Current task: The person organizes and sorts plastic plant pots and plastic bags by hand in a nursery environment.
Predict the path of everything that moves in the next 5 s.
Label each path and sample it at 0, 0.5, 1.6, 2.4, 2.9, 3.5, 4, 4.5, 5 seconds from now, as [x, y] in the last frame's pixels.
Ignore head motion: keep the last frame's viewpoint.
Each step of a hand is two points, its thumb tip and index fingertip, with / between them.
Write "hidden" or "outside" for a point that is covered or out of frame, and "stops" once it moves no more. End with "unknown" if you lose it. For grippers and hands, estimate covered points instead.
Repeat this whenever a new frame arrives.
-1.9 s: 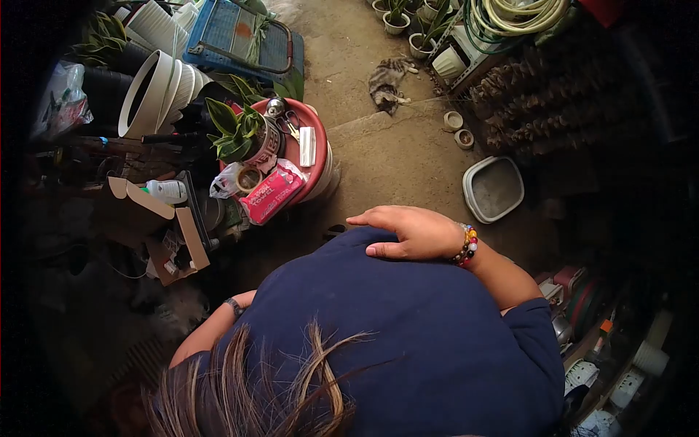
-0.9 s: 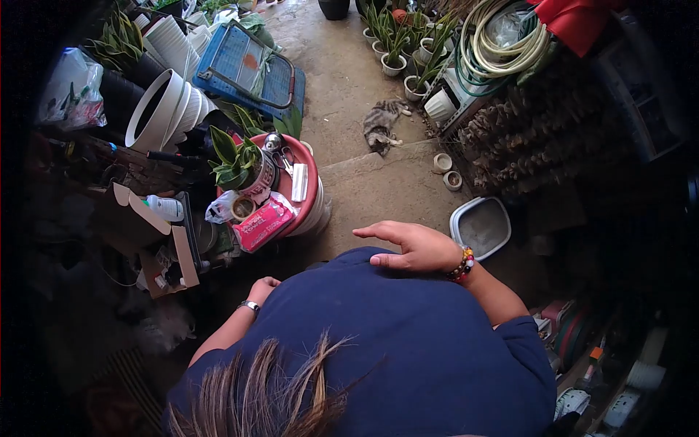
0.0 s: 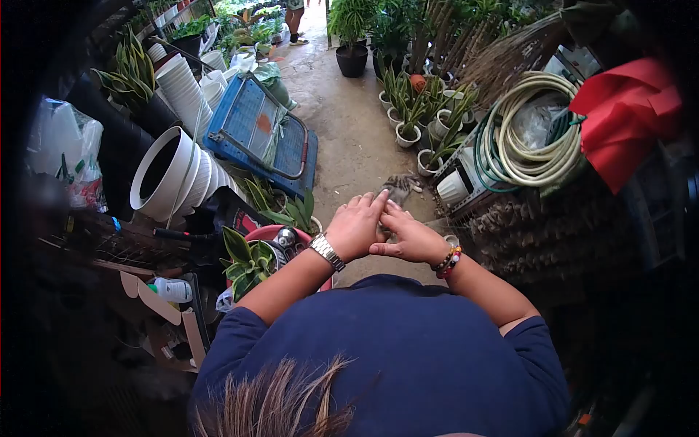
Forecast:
left hand: [383, 233]/[384, 190] [379, 149]/[369, 121] [328, 45]/[325, 42] [317, 15]/[315, 15] [323, 11]/[324, 14] [311, 14]/[308, 17] [314, 18]/[312, 20] [310, 16]/[309, 18] [313, 7]/[313, 9]
right hand: [371, 254]/[371, 208] [380, 153]/[371, 130] [328, 44]/[323, 44] [319, 13]/[315, 15] [344, 15]/[343, 20] [341, 20]/[343, 25] [344, 4]/[344, 8] [324, 11]/[323, 15] [318, 4]/[315, 6]

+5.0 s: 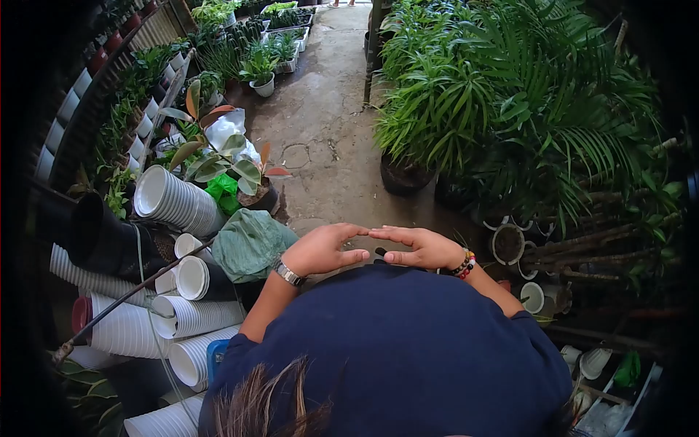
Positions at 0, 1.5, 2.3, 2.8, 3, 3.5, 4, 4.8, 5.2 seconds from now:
left hand: [367, 257]/[365, 234] [286, 31]/[266, 20] [322, 14]/[354, 1] unknown

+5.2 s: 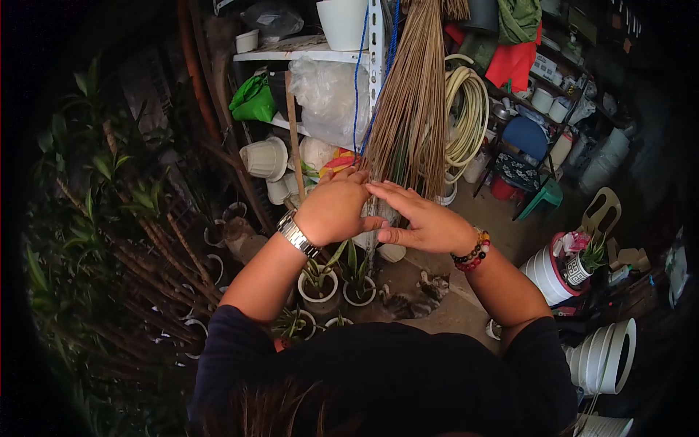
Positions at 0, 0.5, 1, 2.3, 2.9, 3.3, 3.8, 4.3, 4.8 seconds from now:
crumpled off-white plastic bundle: [325, 98] [325, 98] [328, 95] [286, 193] [345, 206] [346, 223] [323, 225] [342, 233] [355, 256]
left hand: [376, 221]/[371, 183] [332, 87]/[295, 71] [321, 104]/[315, 101] [211, 207]/[219, 198] [304, 223]/[263, 187] [300, 191]/[304, 178] [261, 196]/[264, 191] [323, 248]/[308, 218] [357, 256]/[363, 243]
right hand: [381, 239]/[371, 186] [357, 147]/[359, 119] [342, 147]/[344, 124] [338, 171]/[350, 150] [383, 194]/[379, 188] [411, 218]/[409, 209] [419, 203]/[414, 204] [393, 211]/[373, 217] [356, 284]/[351, 244]

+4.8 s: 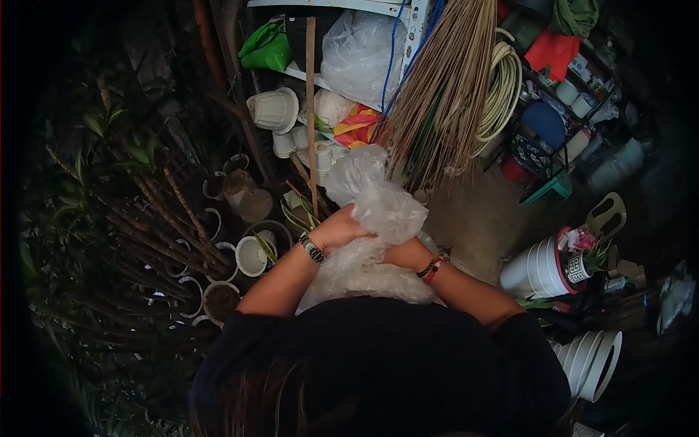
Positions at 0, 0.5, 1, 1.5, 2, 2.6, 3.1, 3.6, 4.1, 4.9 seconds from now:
crumpled off-white plastic bundle: [374, 227] [363, 212] [385, 209] [440, 218] [476, 230] [509, 293] [485, 212] [435, 196] [377, 198] [499, 195]
large bluish translucent plastic bag: [360, 57] [360, 57] [360, 57] [360, 57] [360, 57] [363, 56] [318, 80] [260, 176] [284, 154] [298, 162]
wooden stick: [311, 115] [311, 115] [311, 115] [315, 102] [223, 188] stops
left hand: [377, 229]/[384, 214] [347, 211]/[334, 170] [366, 177]/[371, 154] [313, 86]/[308, 86] [262, 94]/[252, 89] [338, 61]/[334, 58] [243, 103]/[243, 102] [179, 141]/[185, 132] [243, 90]/[257, 82] [187, 155]/[189, 149]
right hand: [370, 257]/[369, 212] [362, 206]/[350, 194] [388, 203]/[399, 167] [451, 225]/[474, 190] [485, 231]/[507, 199] [516, 292]/[535, 264] [493, 217]/[517, 183] [441, 211]/[444, 142] [380, 200]/[360, 135] [522, 179]/[528, 162]

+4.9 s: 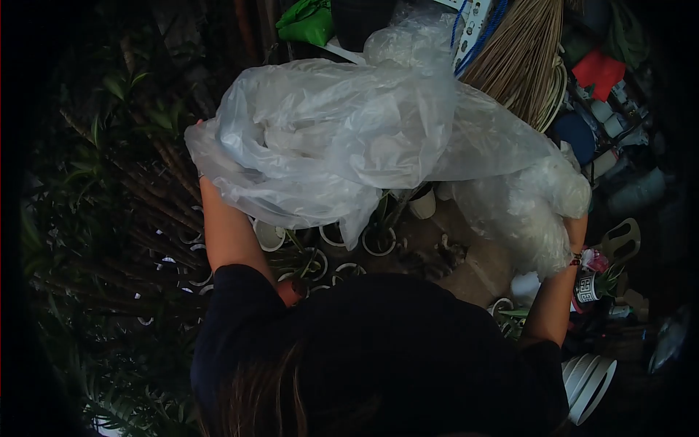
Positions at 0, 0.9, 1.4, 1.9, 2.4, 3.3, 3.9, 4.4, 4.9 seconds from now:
crumpled off-white plastic bundle: [535, 208] [576, 267] [576, 349] [576, 382] [576, 400] [506, 264] [471, 231] [463, 234] [451, 277]
large bluish translucent plastic bag: [333, 142] [403, 198] [436, 378] [471, 371] [492, 360] [537, 375] [544, 324] [545, 315] [554, 322]
clear plastic bag: [404, 46] [404, 46] [404, 46] [404, 46] [404, 46] [404, 46] [405, 51] [309, 104] [404, 190]
left hand: [215, 123]/[218, 117] [245, 105]/[257, 94] [145, 314]/[152, 318] [271, 216]/[290, 209] [482, 356]/[487, 331] [520, 348]/[529, 339] [374, 56]/[379, 51] [214, 109]/[226, 96] [544, 198]/[546, 196]
right hand: [559, 196]/[566, 180] [602, 261]/[612, 241] [591, 352]/[598, 341] [592, 388]/[596, 380] [585, 412]/[593, 402] [514, 276]/[527, 248] [479, 234]/[490, 205] [473, 228]/[481, 194] [458, 239]/[468, 188]

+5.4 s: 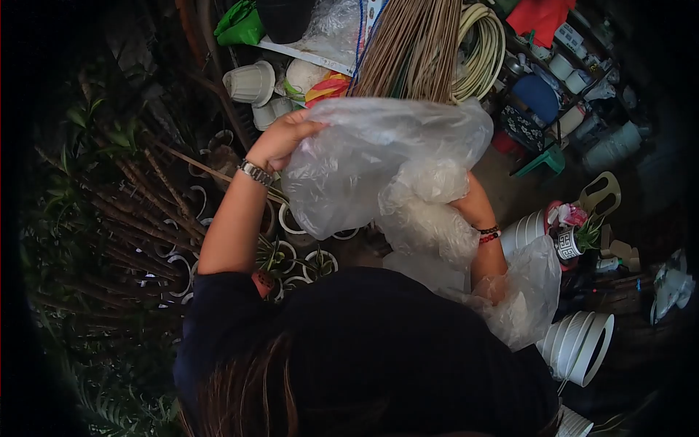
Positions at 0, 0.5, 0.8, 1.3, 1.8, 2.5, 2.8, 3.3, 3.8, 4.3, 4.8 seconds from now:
crumpled off-white plastic bundle: [428, 213] [467, 238] [446, 230] [505, 264] [517, 226] hidden hidden hidden hidden hidden hidden
large bluish translucent plastic bag: [522, 297] [539, 332] [533, 324] [535, 354] [540, 341] [497, 293] [492, 279] [506, 293] [505, 278] [503, 261] [476, 195]
clear plastic bag: [366, 153] [390, 188] [399, 204] [427, 180] [402, 218] [373, 198] [339, 165] [372, 201] [388, 201] [387, 185] [346, 145]
left hand: [324, 123]/[333, 119] [383, 140]/[386, 140] [416, 158]/[418, 155] [364, 118]/[365, 126] [419, 162]/[422, 169] [483, 235]/[502, 223] [443, 186]/[468, 173] [413, 152]/[434, 155] [356, 21]/[331, 3] [345, 34]/[339, 32] [327, 41]/[330, 14]
right hand: [436, 201]/[437, 173] [478, 234]/[489, 178] [447, 225]/[450, 195] [522, 260]/[531, 237] [540, 228]/[527, 213] [388, 204]/[391, 190] [401, 191]/[404, 178] [425, 199]/[431, 188] [426, 199]/[427, 212] [419, 182]/[417, 194] [363, 150]/[368, 148]

